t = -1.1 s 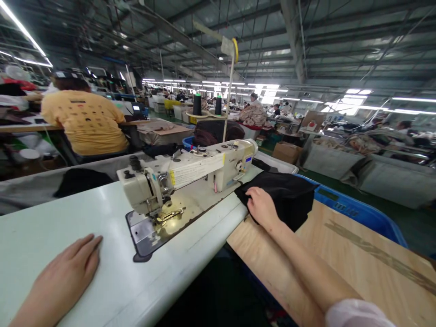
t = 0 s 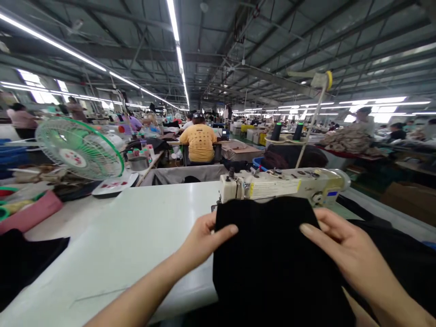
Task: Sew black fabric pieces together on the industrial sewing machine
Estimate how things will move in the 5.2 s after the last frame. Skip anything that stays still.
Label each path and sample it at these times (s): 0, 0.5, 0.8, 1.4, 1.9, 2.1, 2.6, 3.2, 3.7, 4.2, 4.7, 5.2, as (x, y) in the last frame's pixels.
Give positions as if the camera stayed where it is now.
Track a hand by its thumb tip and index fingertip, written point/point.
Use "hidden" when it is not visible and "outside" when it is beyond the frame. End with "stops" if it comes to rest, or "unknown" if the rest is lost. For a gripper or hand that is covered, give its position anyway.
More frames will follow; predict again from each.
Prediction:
black fabric piece: (272, 259) (221, 248) (213, 286) (198, 259) (202, 259) (207, 256) (227, 247) (234, 240) (246, 234) (218, 245) (211, 273) (215, 253)
right hand: (298, 229)/(293, 223) (287, 235)/(290, 230) outside (226, 237)/(228, 238) (235, 243)/(237, 241) (249, 247)/(249, 241) (268, 229)/(268, 225) (270, 228)/(269, 226) (272, 224)/(274, 227) (254, 270)/(253, 267) (250, 284)/(244, 290) (250, 279)/(243, 282)

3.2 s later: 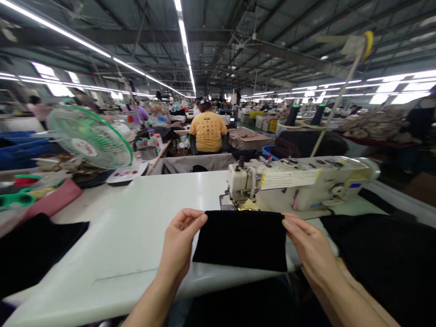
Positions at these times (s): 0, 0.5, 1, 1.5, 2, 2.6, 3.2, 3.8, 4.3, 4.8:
black fabric piece: (242, 240) (243, 236) (213, 249) (214, 269) (217, 249) (217, 240) (214, 210) (209, 197) (195, 195) (197, 196)
left hand: (207, 217)/(198, 219) (209, 220)/(196, 218) (210, 187)/(209, 187) (227, 215)/(227, 214) (233, 208)/(232, 204) (243, 277)/(251, 269) (238, 235)/(241, 230) (232, 215)/(234, 206) (214, 214)/(218, 206) (235, 241)/(241, 237)
right hand: (281, 222)/(280, 219) (284, 219)/(286, 221) (263, 267)/(262, 264) (257, 276)/(251, 281) (257, 270)/(250, 273) (258, 274)/(246, 269) (245, 232)/(239, 230) (251, 224)/(246, 221) unknown

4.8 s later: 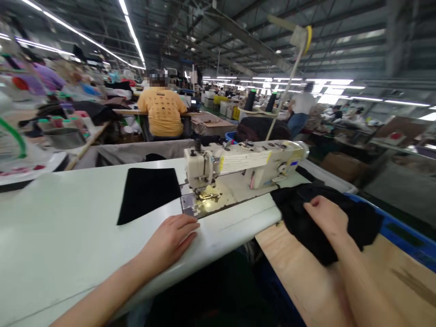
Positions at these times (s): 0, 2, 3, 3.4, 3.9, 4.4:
black fabric piece: (324, 216) (195, 265) (199, 243) (203, 237) (198, 235) (199, 231)
right hand: (304, 207)/(308, 210) (231, 246)/(231, 252) (231, 214)/(229, 211) (239, 208)/(236, 206) (242, 208)/(244, 204) (242, 209)/(242, 205)

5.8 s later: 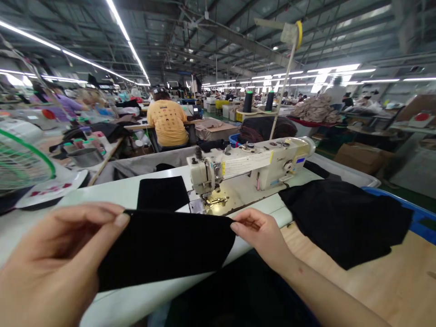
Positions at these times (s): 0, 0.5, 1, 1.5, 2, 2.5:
black fabric piece: (167, 247) (176, 269) (185, 262) (184, 251) (182, 241) (176, 208)
right hand: (231, 227)/(232, 224) (219, 257)/(221, 253) (229, 257)/(226, 265) (227, 256)/(221, 261) (227, 256)/(215, 250) (214, 219)/(208, 218)

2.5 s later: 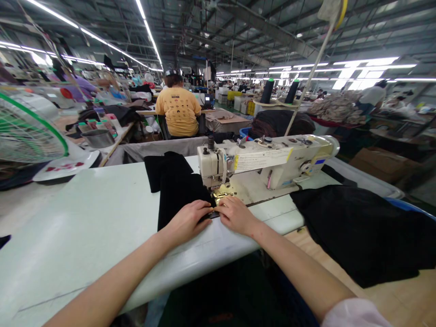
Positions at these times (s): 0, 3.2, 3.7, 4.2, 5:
black fabric piece: (183, 198) (165, 213) stops
small metal bobbin case: hidden hidden hidden (222, 292) (242, 277)
right hand: (220, 214)/(214, 212) (234, 230)/(223, 222) (234, 230)/(224, 221) (234, 230)/(228, 226) (243, 241)/(244, 246)

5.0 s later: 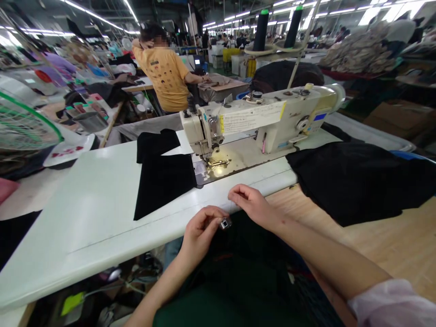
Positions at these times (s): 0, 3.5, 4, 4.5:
right hand: (228, 197)/(230, 201) (233, 173)/(230, 174) (233, 174)/(231, 176) (234, 175)/(231, 179)

